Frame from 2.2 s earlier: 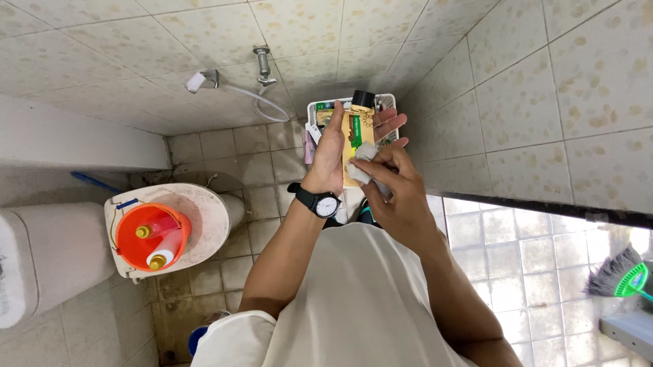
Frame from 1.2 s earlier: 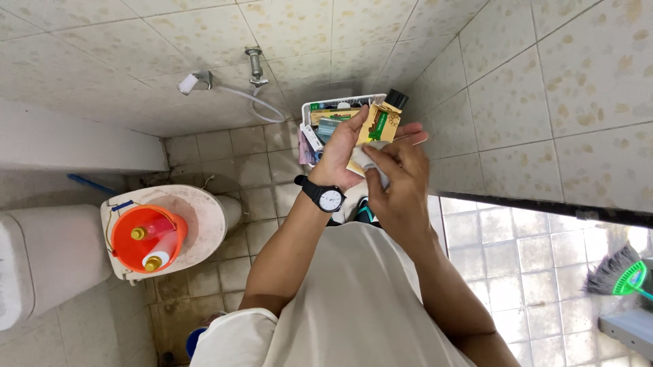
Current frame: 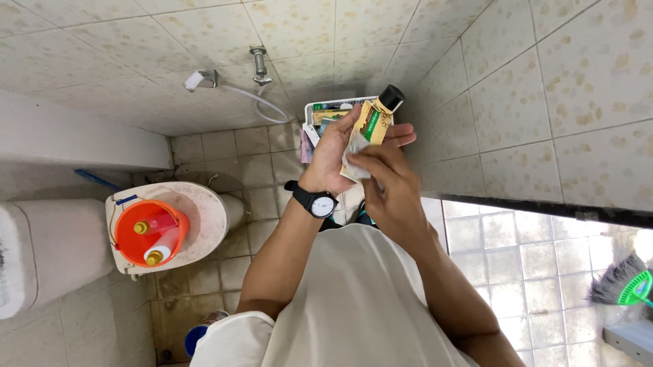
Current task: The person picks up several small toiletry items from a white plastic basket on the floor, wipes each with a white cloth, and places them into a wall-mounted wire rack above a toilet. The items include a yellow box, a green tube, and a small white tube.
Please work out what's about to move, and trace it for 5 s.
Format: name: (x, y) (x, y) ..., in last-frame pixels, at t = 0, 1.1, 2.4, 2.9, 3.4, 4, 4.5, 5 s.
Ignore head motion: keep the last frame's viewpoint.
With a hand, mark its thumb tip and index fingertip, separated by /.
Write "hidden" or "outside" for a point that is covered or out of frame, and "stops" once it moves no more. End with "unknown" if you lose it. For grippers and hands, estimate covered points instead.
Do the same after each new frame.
yellow tube with black cap: (370, 131) (356, 135) (338, 139) (350, 149) (352, 134) (342, 178) (345, 166) (360, 173)
small white cloth: (356, 161) (356, 140) (346, 170) (351, 139) (346, 141) (362, 132) (360, 151) (373, 157)
left hand: (360, 104)/(405, 128) (347, 109)/(384, 116) (321, 115)/(344, 99) (336, 125)/(353, 106) (333, 111)/(363, 103) (339, 147)/(360, 141) (337, 166)/(343, 152) (354, 162)/(359, 163)
right hand: (368, 169)/(350, 158) (362, 151)/(353, 138) (354, 179)/(339, 168) (360, 150)/(352, 133) (353, 164)/(338, 146) (365, 138)/(363, 123) (356, 153)/(361, 157) (366, 154)/(373, 157)

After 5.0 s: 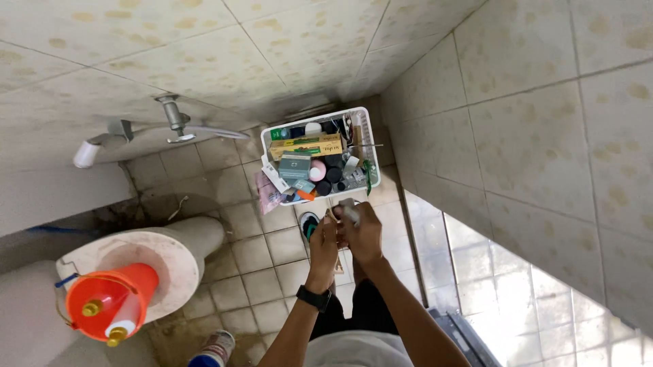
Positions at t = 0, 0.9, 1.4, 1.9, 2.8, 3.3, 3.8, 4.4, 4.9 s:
yellow tube with black cap: (337, 232) (236, 320) outside outside outside outside outside outside outside
left hand: (327, 222)/(335, 216) (244, 338)/(244, 334) outside outside outside outside outside outside outside
right hand: (340, 211)/(351, 210) (242, 307)/(238, 284) outside outside outside outside outside outside outside

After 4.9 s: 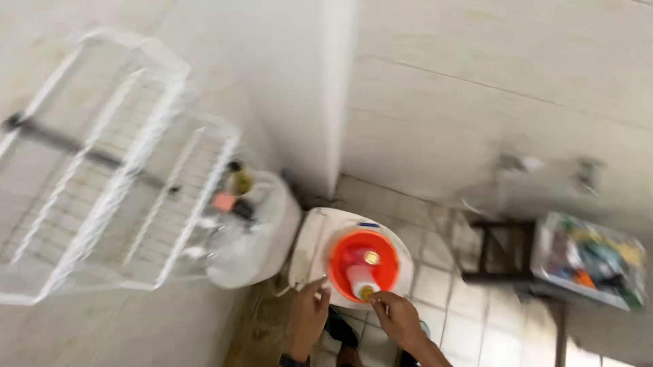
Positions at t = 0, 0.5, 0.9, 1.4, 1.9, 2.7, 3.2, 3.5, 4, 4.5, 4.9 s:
small white cloth: hidden hidden hidden (623, 280) (623, 280) (623, 280) (623, 280) (623, 276) outside outside outside
green toothpaste tube: (627, 296) (627, 296) (627, 296) (627, 296) (628, 303) (652, 305) (602, 309) (601, 316) (602, 312) outside outside
left hand: (328, 288)/(329, 275) outside outside outside outside outside (650, 290)/(634, 278) (643, 291)/(628, 279) (649, 285)/(635, 278) outside outside
right hand: (374, 299)/(370, 296) outside outside outside outside outside outside (629, 283)/(634, 273) outside outside outside

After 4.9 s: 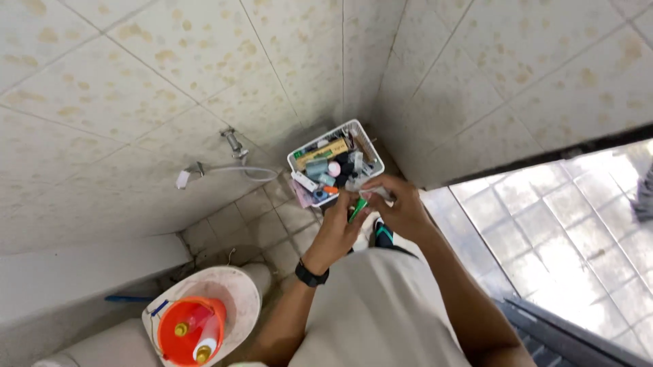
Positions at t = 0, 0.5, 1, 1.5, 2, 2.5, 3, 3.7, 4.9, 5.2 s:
small white cloth: (375, 193) (380, 198) (410, 198) (399, 202) (372, 235) (368, 203) (354, 198) (363, 201) (382, 223) (369, 198)
green toothpaste tube: (356, 212) (357, 236) (396, 210) (377, 200) (330, 192) (355, 199) (349, 195) (352, 196) (328, 195) (344, 190)
left hand: (367, 209)/(362, 200) (364, 207)/(365, 207) (388, 177)/(395, 177) (359, 172)/(385, 163) (313, 174)/(332, 164) (331, 167)/(343, 162) (332, 166)/(358, 160) (347, 175)/(361, 163) (301, 176)/(324, 161) (330, 175)/(352, 188)
right hand: (364, 194)/(360, 186) (376, 199)/(373, 187) (420, 217)/(403, 193) (406, 219)/(386, 195) (373, 239)/(353, 217) (377, 216)/(360, 192) (373, 207)/(343, 170) (371, 210)/(351, 170) (378, 222)/(361, 200) (356, 208)/(359, 213)

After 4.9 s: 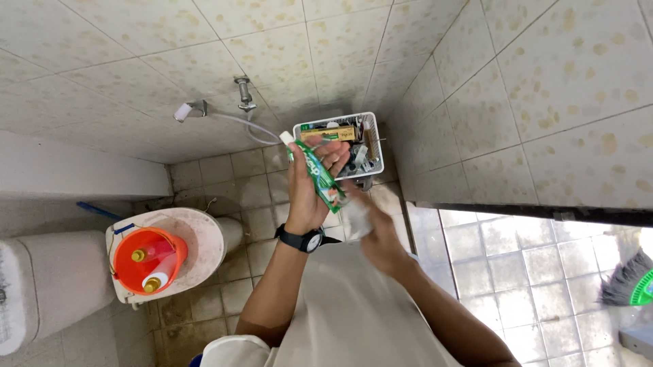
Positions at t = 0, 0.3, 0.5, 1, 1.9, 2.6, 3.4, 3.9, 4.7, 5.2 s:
small white cloth: (355, 217) (353, 189) (356, 199) (351, 171) (362, 170) (344, 190) (344, 197) (348, 171) (322, 206) (353, 182)
green toothpaste tube: (315, 173) (333, 173) (328, 177) (340, 177) (348, 201) (334, 163) (326, 169) (331, 172) (302, 162) (339, 200)
left hand: (292, 144)/(320, 137) (320, 153)/(338, 173) (309, 149)/(339, 145) (331, 164)/(357, 157) (359, 185)/(364, 189) (330, 158)/(333, 148) (314, 154)/(330, 152) (314, 152)/(328, 153) (291, 144)/(313, 145) (341, 184)/(359, 194)
right hand: (351, 215)/(342, 188) (336, 194)/(338, 200) (338, 197)/(346, 209) (346, 164)/(348, 136) (354, 161)/(354, 165) (333, 189)/(342, 152) (339, 196)/(332, 172) (347, 180)/(347, 148) (323, 204)/(317, 184) (365, 135)/(354, 156)

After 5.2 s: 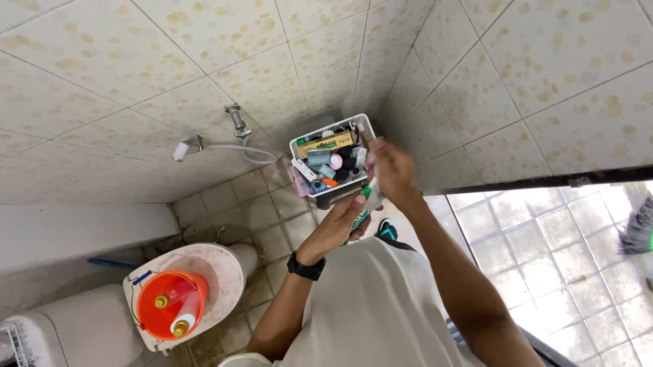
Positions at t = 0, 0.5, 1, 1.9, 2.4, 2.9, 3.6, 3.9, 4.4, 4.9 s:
small white cloth: (373, 194) (365, 167) (344, 177) (357, 188) (344, 191) (387, 177) (371, 156) (361, 157) (361, 157) hidden
green toothpaste tube: (360, 212) (342, 212) (343, 182) (307, 182) (317, 176) (356, 161) (369, 186) (356, 194) (276, 305) outside
left hand: (360, 197)/(378, 203) (342, 188)/(359, 208) (333, 188)/(342, 197) (295, 154)/(314, 148) (298, 157)/(318, 153) (335, 146)/(343, 142) (363, 175)/(356, 172) (345, 186)/(337, 183) (254, 323)/(255, 317) outside
right hand: (376, 145)/(368, 167) (351, 158)/(355, 164) (328, 167)/(333, 182) (332, 187)/(346, 180) (343, 188)/(336, 188) (382, 176)/(388, 195) (369, 160)/(375, 155) (377, 172)/(368, 183) (297, 295)/(298, 290) outside

